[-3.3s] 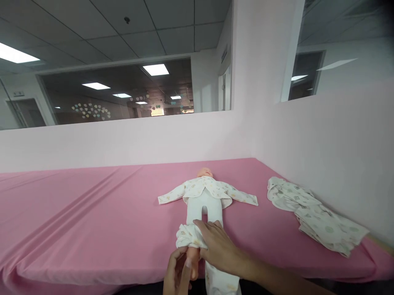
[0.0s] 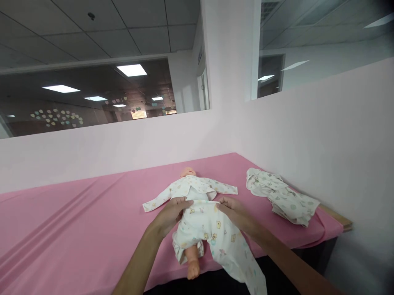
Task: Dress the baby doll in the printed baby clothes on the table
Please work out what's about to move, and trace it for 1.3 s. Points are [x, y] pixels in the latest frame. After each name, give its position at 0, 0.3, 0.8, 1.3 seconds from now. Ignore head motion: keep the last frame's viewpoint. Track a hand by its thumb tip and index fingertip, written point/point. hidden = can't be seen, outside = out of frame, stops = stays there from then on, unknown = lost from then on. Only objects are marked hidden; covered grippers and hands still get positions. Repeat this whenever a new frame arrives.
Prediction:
white printed baby pants: [212, 234] [201, 233] [203, 250] [208, 262]
left hand: [195, 204]/[190, 211] [195, 203]/[193, 212] [197, 217]/[193, 226] [205, 254]/[188, 252]

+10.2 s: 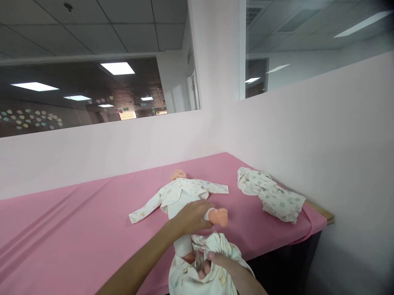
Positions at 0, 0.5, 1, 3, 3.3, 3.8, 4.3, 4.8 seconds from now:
white printed baby pants: [209, 269] [218, 268] [212, 268] [219, 248] [213, 246] [206, 241] [204, 247] [197, 250]
right hand: [210, 249]/[207, 269] [231, 236]/[223, 236] [212, 238]/[208, 235] unknown

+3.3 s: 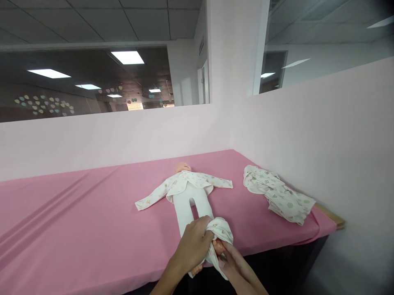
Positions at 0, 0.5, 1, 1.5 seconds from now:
white printed baby pants: [217, 235] [211, 230] [208, 235] [201, 237]
left hand: [208, 230]/[211, 237] [207, 228]/[212, 226] [209, 244]/[210, 228] [194, 216]/[200, 211]
right hand: [219, 256]/[215, 237] [225, 242]/[221, 237] [228, 234]/[227, 237] [198, 227]/[193, 220]

